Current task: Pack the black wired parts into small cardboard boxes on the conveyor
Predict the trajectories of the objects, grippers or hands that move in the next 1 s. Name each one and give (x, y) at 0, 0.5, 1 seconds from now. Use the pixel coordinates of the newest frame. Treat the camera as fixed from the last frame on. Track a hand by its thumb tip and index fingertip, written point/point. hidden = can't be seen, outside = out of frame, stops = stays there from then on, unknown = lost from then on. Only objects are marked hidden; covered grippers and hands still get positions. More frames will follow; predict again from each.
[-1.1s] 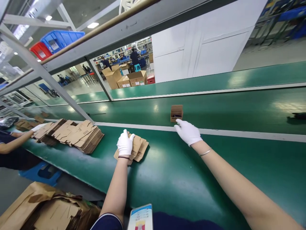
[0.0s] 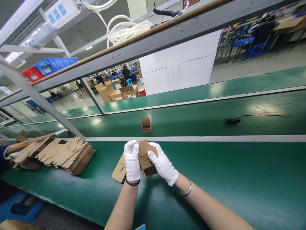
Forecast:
left hand: (136, 145)/(136, 143) (146, 150)/(147, 147) (156, 159)/(150, 150)
right hand: (149, 152)/(147, 145) (156, 150)/(151, 145) (160, 152)/(154, 142)

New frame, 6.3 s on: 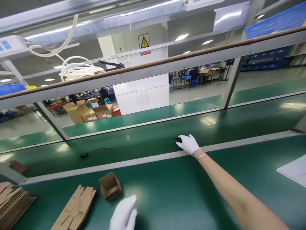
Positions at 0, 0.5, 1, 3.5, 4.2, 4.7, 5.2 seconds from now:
small brown cardboard box: (110, 187) (110, 187) (110, 187) (108, 182) (130, 146) (111, 152) (111, 152)
black part with red wire: (178, 140) (132, 180) (116, 205) (109, 187) (110, 169) (111, 154) (111, 154)
small brown cardboard box: (76, 208) (76, 208) (76, 208) (76, 208) (80, 203) (88, 199) (94, 207)
left hand: (139, 201)/(138, 188) (137, 179)/(132, 170) (123, 210)/(119, 186) (113, 193)/(105, 174) (83, 183)/(77, 179) (82, 179)/(89, 177) unknown
right hand: (177, 143)/(178, 140) (146, 187)/(145, 179) (120, 184)/(119, 183) (112, 189)/(112, 188) (129, 152)/(130, 149) (95, 185)/(98, 173) (103, 177)/(104, 172)

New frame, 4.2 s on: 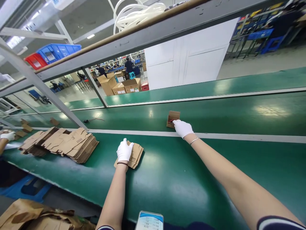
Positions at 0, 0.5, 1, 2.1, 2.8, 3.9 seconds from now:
small brown cardboard box: (173, 119) (165, 120) stops
black part with red wire: (162, 136) (166, 123) (166, 123) (166, 123) (166, 123) hidden
small brown cardboard box: (132, 155) (149, 154) (160, 161) (161, 153) (154, 146) (154, 153)
left hand: (132, 141)/(127, 138) (140, 138)/(143, 138) unknown
right hand: (173, 125)/(173, 123) (152, 145)/(152, 136) (164, 140)/(160, 137) (165, 149)/(163, 144) (172, 141)/(166, 134) (153, 163)/(146, 156)

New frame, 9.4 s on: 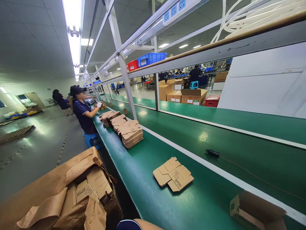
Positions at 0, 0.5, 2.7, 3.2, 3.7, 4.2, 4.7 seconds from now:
black part with red wire: hidden hidden hidden (253, 225) outside outside outside

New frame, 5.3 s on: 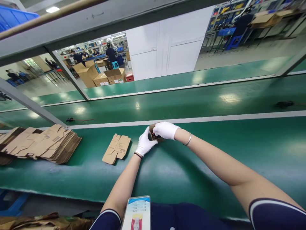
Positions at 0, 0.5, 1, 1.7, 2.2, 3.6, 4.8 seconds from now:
small brown cardboard box: (154, 132) (154, 131) (155, 131) (157, 108) (148, 109) stops
black part with red wire: (154, 135) (154, 135) (154, 135) (151, 120) (148, 111) (148, 111) hidden
small brown cardboard box: (116, 149) (116, 149) (116, 149) (117, 145) (118, 145) (120, 142) (141, 136)
left hand: (157, 141)/(151, 126) (156, 141)/(152, 131) (156, 142)/(152, 129) (118, 134)/(113, 131) (114, 132)/(112, 130) (110, 129)/(111, 127) (136, 129)/(136, 126)
right hand: (157, 133)/(157, 134) (156, 138)/(154, 138) (160, 138)/(157, 138) (156, 115)/(154, 114) (127, 140)/(124, 133) (126, 135)/(124, 126) (144, 129)/(142, 130)

